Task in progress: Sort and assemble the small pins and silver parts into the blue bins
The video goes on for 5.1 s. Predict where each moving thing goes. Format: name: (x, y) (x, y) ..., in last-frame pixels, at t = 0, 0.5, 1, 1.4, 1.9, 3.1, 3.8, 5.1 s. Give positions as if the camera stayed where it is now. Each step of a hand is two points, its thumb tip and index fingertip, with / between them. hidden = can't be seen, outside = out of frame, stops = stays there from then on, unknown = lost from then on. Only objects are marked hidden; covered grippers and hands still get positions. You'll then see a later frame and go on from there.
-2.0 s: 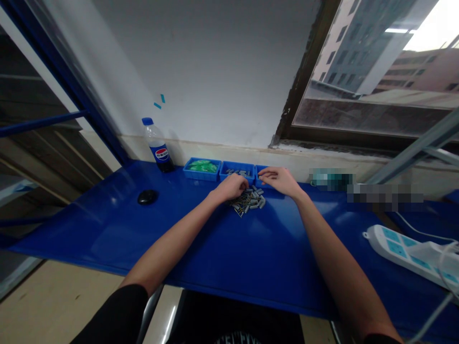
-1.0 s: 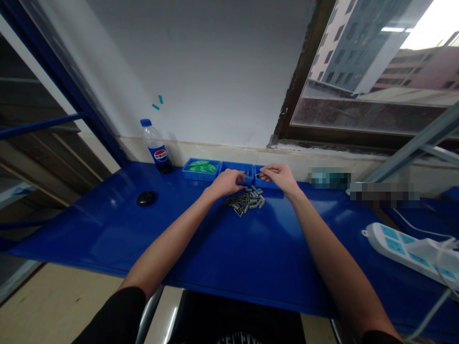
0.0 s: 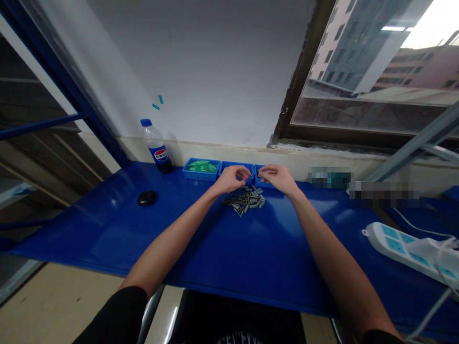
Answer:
small silver pin: (245, 180) (248, 180) (252, 178) (267, 169) hidden hidden hidden hidden
small silver pin: hidden hidden hidden hidden hidden (251, 179) (264, 172) hidden
left hand: (242, 184)/(251, 177) (249, 174)/(249, 167) (247, 174)/(249, 168) (228, 195)/(235, 191) (226, 196)/(238, 193) (250, 182)/(249, 179) (232, 195)/(241, 195) (246, 184)/(247, 184)
right hand: (258, 175)/(258, 175) (249, 185)/(255, 181) (253, 177)/(254, 175) (265, 169)/(266, 167) (258, 174)/(258, 174) (254, 178)/(254, 176) (262, 171)/(264, 170) (258, 175)/(258, 173)

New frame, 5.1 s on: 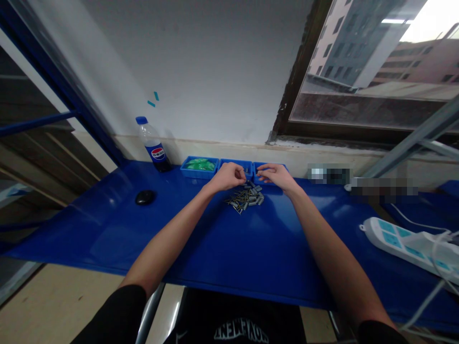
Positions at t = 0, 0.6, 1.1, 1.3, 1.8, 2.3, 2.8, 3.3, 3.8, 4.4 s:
small silver pin: (245, 180) (251, 176) (260, 170) hidden hidden hidden hidden hidden hidden hidden
small silver pin: hidden hidden hidden hidden hidden hidden (243, 182) (248, 179) (263, 169) hidden
left hand: (244, 181)/(245, 181) (247, 180)/(247, 179) (234, 195)/(240, 193) (232, 192)/(239, 192) (232, 190)/(240, 190) (232, 188)/(238, 187) (240, 183)/(246, 179) (246, 180)/(247, 174) (237, 188)/(244, 188) (236, 185)/(246, 185)

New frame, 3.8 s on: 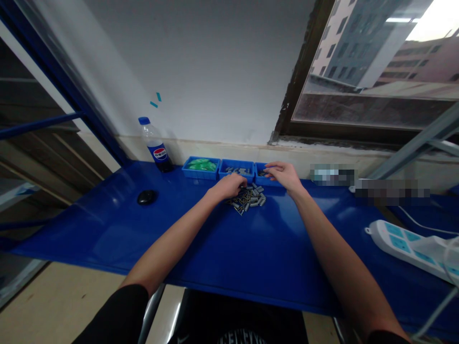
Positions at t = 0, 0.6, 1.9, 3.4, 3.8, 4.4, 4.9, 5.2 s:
left hand: (239, 189)/(246, 189) (238, 186)/(248, 186) (235, 191)/(243, 191) (240, 192)/(243, 188) (234, 192)/(243, 191) (242, 184)/(252, 181) (249, 179)/(253, 177) (249, 179)/(252, 176)

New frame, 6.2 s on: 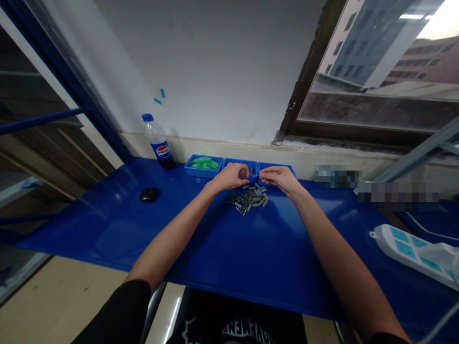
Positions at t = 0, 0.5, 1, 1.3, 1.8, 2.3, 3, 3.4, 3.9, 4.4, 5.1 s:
small silver pin: (261, 177) (269, 171) hidden hidden hidden hidden hidden hidden hidden hidden hidden
small silver pin: hidden hidden hidden hidden hidden (243, 196) (252, 180) (261, 174) hidden hidden hidden
left hand: (248, 183)/(248, 180) (237, 193)/(243, 192) (238, 192)/(245, 192) (239, 191)/(246, 192) (239, 193)/(246, 194) (238, 198)/(246, 194) (251, 182)/(252, 173) (246, 186)/(246, 182) (239, 190)/(247, 187) (246, 188)/(251, 187) (250, 182)/(248, 180)
right hand: (260, 175)/(261, 173) (270, 172)/(267, 170) (267, 171)/(266, 170) (267, 171)/(265, 170) (266, 171)/(264, 170) (261, 174)/(260, 173) (256, 181)/(253, 178) (261, 170)/(261, 173) (266, 168)/(264, 168) (262, 173)/(260, 172) (258, 177)/(257, 175)

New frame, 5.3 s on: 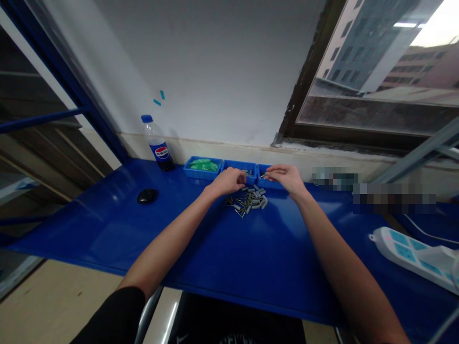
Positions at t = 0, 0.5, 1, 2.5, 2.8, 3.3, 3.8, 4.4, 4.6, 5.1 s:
small silver pin: hidden hidden hidden (247, 186) (250, 183) (267, 173) hidden hidden hidden hidden
small silver pin: hidden hidden hidden hidden hidden hidden hidden (248, 183) (251, 180) (266, 174)
left hand: (243, 186)/(245, 185) (242, 189)/(247, 187) (254, 184)/(254, 176) (241, 187)/(243, 188) (246, 185)/(246, 184) (226, 206)/(235, 193) (233, 196)/(238, 195) (246, 182)/(246, 178) (248, 181)/(248, 177) (230, 195)/(238, 193)
right hand: (264, 174)/(267, 172) (266, 171)/(267, 169) (255, 183)/(253, 180) (254, 181)/(252, 179) (252, 185)/(251, 182) (267, 172)/(267, 168) (263, 174)/(261, 173) (255, 183)/(253, 181) (254, 182)/(254, 180) (263, 173)/(265, 172)

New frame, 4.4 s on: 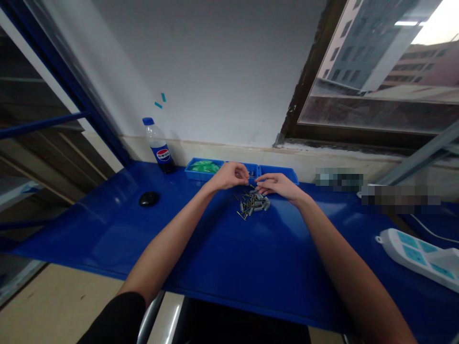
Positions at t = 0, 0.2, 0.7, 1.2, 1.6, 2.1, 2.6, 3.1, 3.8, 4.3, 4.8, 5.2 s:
small silver pin: (250, 184) (253, 182) (268, 175) hidden hidden hidden hidden hidden hidden hidden hidden hidden
small silver pin: hidden hidden hidden hidden (248, 189) (253, 182) (253, 181) (250, 185) hidden hidden hidden hidden
left hand: (248, 184)/(248, 180) (250, 182)/(250, 178) (232, 196)/(240, 195) (233, 198)/(237, 199) (243, 191)/(251, 188) (248, 184)/(249, 182) (250, 186)/(249, 183) (248, 188)/(249, 183) (240, 194)/(245, 195) (243, 193)/(246, 194) (250, 191)/(252, 187) (250, 191)/(251, 188)
right hand: (257, 184)/(255, 183) (256, 184)/(256, 181) (265, 174)/(267, 173) (264, 174)/(265, 174) (261, 179)/(260, 179) (259, 182)/(256, 181) (256, 182)/(255, 182) (254, 186)/(251, 183) (266, 173)/(265, 171) (266, 172)/(264, 171) (256, 180)/(257, 182) (256, 183)/(256, 184)

